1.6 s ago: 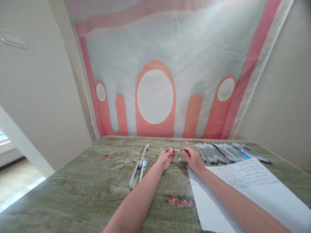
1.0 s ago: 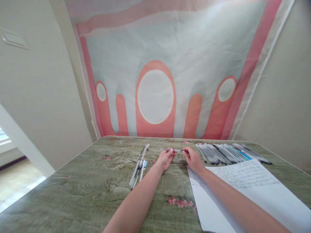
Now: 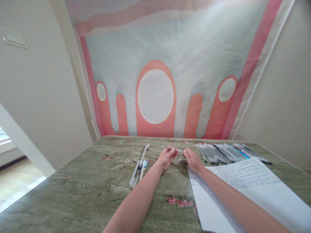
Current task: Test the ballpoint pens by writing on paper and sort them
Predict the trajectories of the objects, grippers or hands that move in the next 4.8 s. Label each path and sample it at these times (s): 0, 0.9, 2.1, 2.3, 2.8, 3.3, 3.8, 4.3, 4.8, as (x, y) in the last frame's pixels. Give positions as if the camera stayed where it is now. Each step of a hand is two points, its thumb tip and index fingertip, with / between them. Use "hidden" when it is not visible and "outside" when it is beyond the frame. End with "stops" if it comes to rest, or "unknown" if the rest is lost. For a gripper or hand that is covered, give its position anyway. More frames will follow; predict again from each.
clear pen with dark end: (174, 149) (175, 149) (206, 143) (209, 153) (222, 177) stops
left hand: (175, 150)/(173, 149) (176, 150)/(174, 149) (200, 200)/(203, 175) (201, 200)/(204, 175) stops
right hand: (185, 153)/(184, 157) (186, 151)/(185, 156) (198, 140)/(197, 141) (200, 150)/(200, 151) (212, 179)/(215, 182) stops

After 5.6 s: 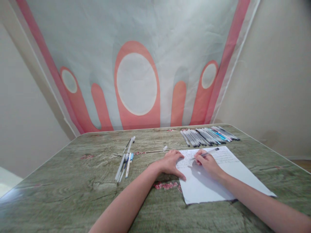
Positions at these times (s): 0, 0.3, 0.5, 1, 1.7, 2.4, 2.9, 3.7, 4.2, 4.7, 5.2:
clear pen with dark end: (206, 153) (198, 145) (183, 141) (186, 141) (185, 141) (182, 141) (178, 141) stops
left hand: (185, 183)/(187, 159) (185, 184)/(186, 160) (185, 184)/(186, 161) (151, 144)/(151, 145) (147, 140)/(147, 142) (161, 141)/(161, 140) (162, 141)/(162, 142) (163, 141)/(165, 144) stops
right hand: (196, 156)/(198, 159) (188, 142)/(191, 144) (178, 139)/(180, 141) (177, 140)/(178, 140) (177, 140)/(177, 141) (178, 140)/(178, 141) (177, 141)/(177, 141) (176, 142)/(173, 141) stops

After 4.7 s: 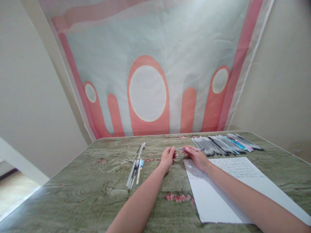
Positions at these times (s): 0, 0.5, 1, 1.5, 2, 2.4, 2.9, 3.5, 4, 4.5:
clear pen with dark end: (188, 150) (188, 150) (188, 150) (189, 150) (188, 149) (188, 149) (188, 149) (191, 147) (182, 155) (179, 158)
left hand: (174, 147)/(175, 152) (175, 148)/(175, 152) (175, 148)/(175, 153) (176, 149)/(176, 153) (173, 147)/(176, 150) (175, 148)/(176, 151) (176, 149)/(176, 152) (178, 157)/(180, 154) (167, 146)/(166, 146) (165, 145)/(165, 147)
right hand: (187, 149)/(183, 149) (186, 149)/(183, 149) (186, 150)/(183, 149) (186, 150)/(183, 151) (187, 149)/(184, 149) (187, 149)/(184, 149) (187, 149)/(184, 149) (189, 146)/(186, 145) (182, 158)/(178, 154) (179, 163)/(175, 159)

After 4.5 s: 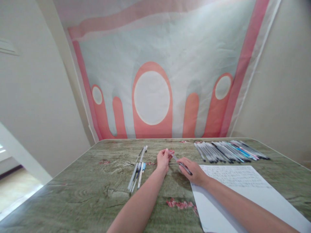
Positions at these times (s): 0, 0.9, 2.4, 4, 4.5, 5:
clear pen barrel: (143, 155) (143, 155) (143, 155) hidden (172, 151) (181, 157)
thin black ink refill: (139, 155) (139, 155) (139, 155) hidden hidden (183, 159)
left hand: (168, 149)/(168, 150) (173, 150)/(173, 151) (194, 176)/(195, 168) unknown
right hand: (182, 168)/(177, 164) (183, 169)/(177, 167) (202, 155)/(201, 155) (194, 157)/(193, 159) (189, 158)/(187, 158) (184, 166)/(187, 169)

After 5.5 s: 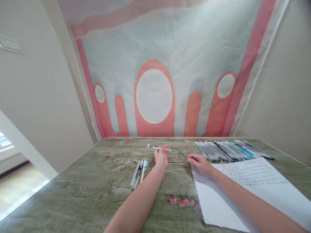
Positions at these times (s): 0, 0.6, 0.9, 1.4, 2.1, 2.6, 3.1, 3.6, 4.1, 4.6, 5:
clear pen barrel: (161, 148) (163, 149) (176, 151) (184, 154) (192, 152) (189, 152) (187, 158) (180, 154) (177, 154) stops
small black pen end plug: (156, 147) (156, 147) (156, 147) (156, 147) hidden hidden (189, 155) (196, 149) (189, 153) stops
left hand: (162, 147)/(162, 148) (163, 147)/(163, 148) (174, 149)/(174, 151) (182, 153)/(185, 157) (164, 146)/(166, 145) (188, 156)/(188, 155) (185, 156)/(186, 155) (182, 154)/(181, 151) (179, 153)/(178, 151) stops
right hand: (189, 160)/(186, 161) (189, 162)/(186, 162) (191, 157)/(188, 154) (191, 156)/(188, 153) (195, 151)/(193, 152) (192, 153)/(191, 152) (190, 160)/(186, 154) (197, 153)/(193, 149) (190, 156)/(190, 156) (190, 156)/(189, 152) (190, 157)/(188, 155)

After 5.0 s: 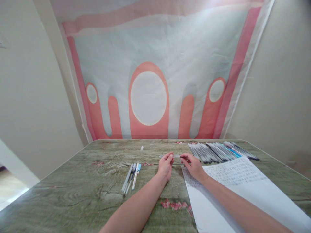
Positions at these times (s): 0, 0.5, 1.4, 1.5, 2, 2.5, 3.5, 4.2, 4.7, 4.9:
right hand: (183, 159)/(181, 157) (183, 159)/(181, 156) (183, 160)/(182, 161) (183, 159)/(183, 164) (183, 160)/(183, 164) (184, 159)/(184, 163) (184, 158)/(185, 165) (183, 159)/(184, 164) (184, 159)/(185, 166) (184, 158)/(185, 167)

